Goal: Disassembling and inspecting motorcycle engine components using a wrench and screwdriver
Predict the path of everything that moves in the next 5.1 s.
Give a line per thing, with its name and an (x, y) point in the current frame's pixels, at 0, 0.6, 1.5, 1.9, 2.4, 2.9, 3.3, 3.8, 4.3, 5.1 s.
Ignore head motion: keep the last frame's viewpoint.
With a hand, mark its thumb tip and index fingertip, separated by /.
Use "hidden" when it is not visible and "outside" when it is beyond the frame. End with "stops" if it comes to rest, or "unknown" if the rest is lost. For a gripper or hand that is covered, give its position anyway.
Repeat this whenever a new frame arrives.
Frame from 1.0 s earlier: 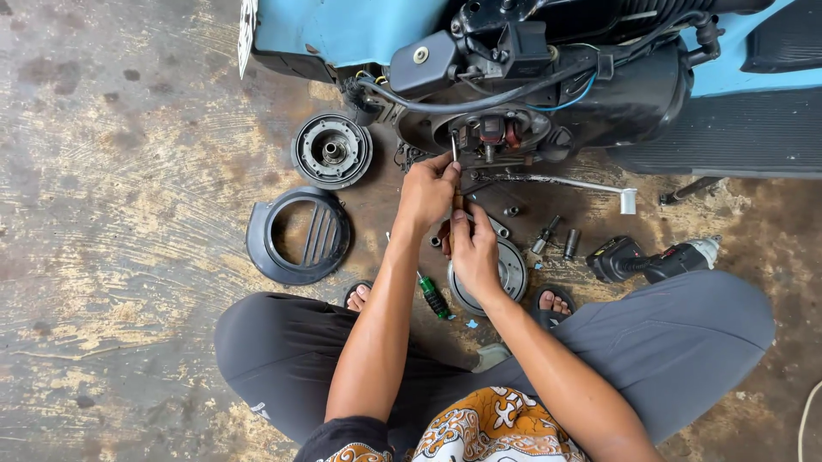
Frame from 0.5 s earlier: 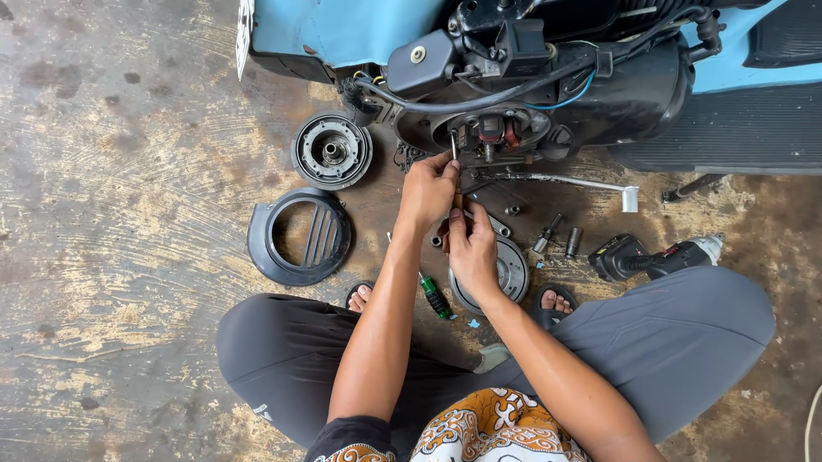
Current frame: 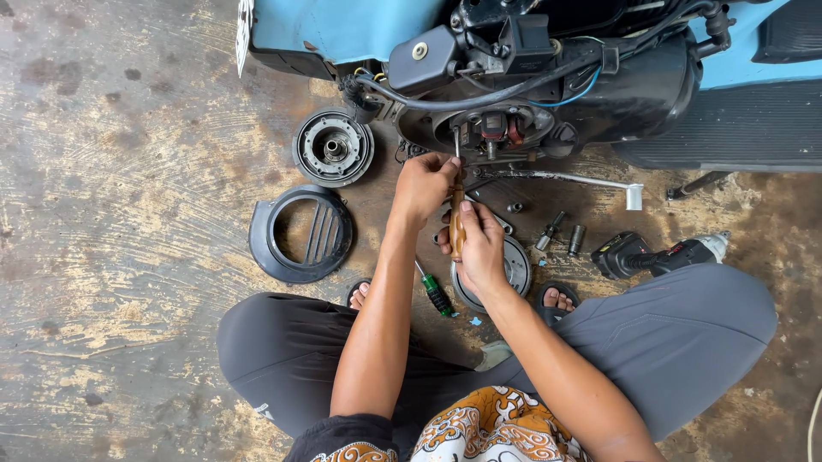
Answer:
screwdriver with brown handle: (459, 194) (458, 190) (456, 191) (456, 192) (524, 184) (524, 180) (521, 181) stops
left hand: (453, 164)/(455, 166) (458, 165)/(468, 178) (457, 171)/(468, 207) (473, 164)/(487, 193) (533, 171)/(537, 182) (529, 165)/(536, 173) (533, 164)/(529, 175) (513, 160)/(527, 189) stops
right hand: (467, 205)/(456, 210) (453, 215)/(455, 208) (471, 208)/(444, 220) (467, 201)/(448, 222) (519, 215)/(519, 198) (512, 213)/(527, 194) (523, 202)/(507, 199) (516, 209)/(492, 237) (518, 204)/(495, 240) (521, 200)/(499, 220)

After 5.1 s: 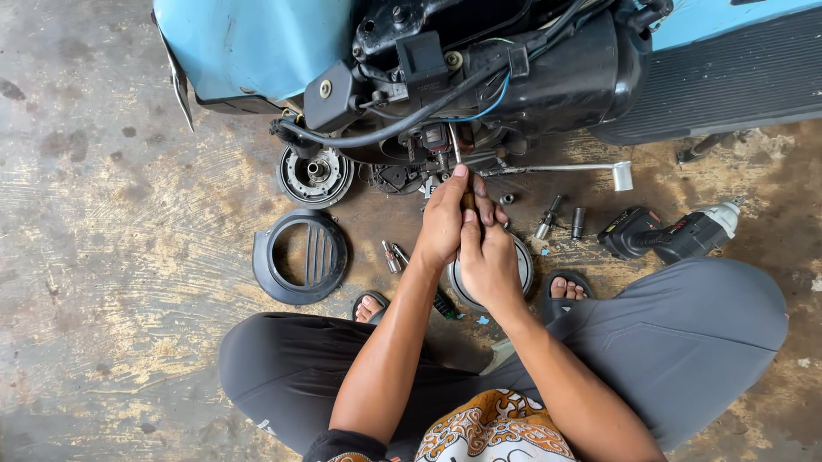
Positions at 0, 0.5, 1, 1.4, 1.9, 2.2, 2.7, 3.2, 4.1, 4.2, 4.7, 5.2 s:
screwdriver with brown handle: (466, 191) (462, 194) (457, 183) (464, 192) (470, 209) (471, 221) (456, 197) (451, 194) (461, 204) (464, 203) (463, 197) (459, 191)
left hand: (459, 165)/(485, 191) (466, 170)/(490, 195) (468, 168)/(479, 196) (466, 166)/(489, 187) (482, 187)/(500, 210) (483, 202)/(482, 208) (448, 181)/(453, 183) (446, 178)/(456, 186) (472, 183)/(469, 196) (469, 181)/(473, 198) (452, 176)/(466, 199) (460, 163)/(468, 197)
right hand: (469, 215)/(459, 234) (460, 217)/(456, 222) (480, 221)/(455, 249) (468, 210)/(454, 223) (474, 235)/(471, 230) (471, 248)/(478, 231) (464, 222)/(462, 214) (452, 220)/(456, 212) (463, 225)/(460, 226) (467, 220)/(452, 236) (457, 217)/(460, 221) (463, 216)/(454, 224)

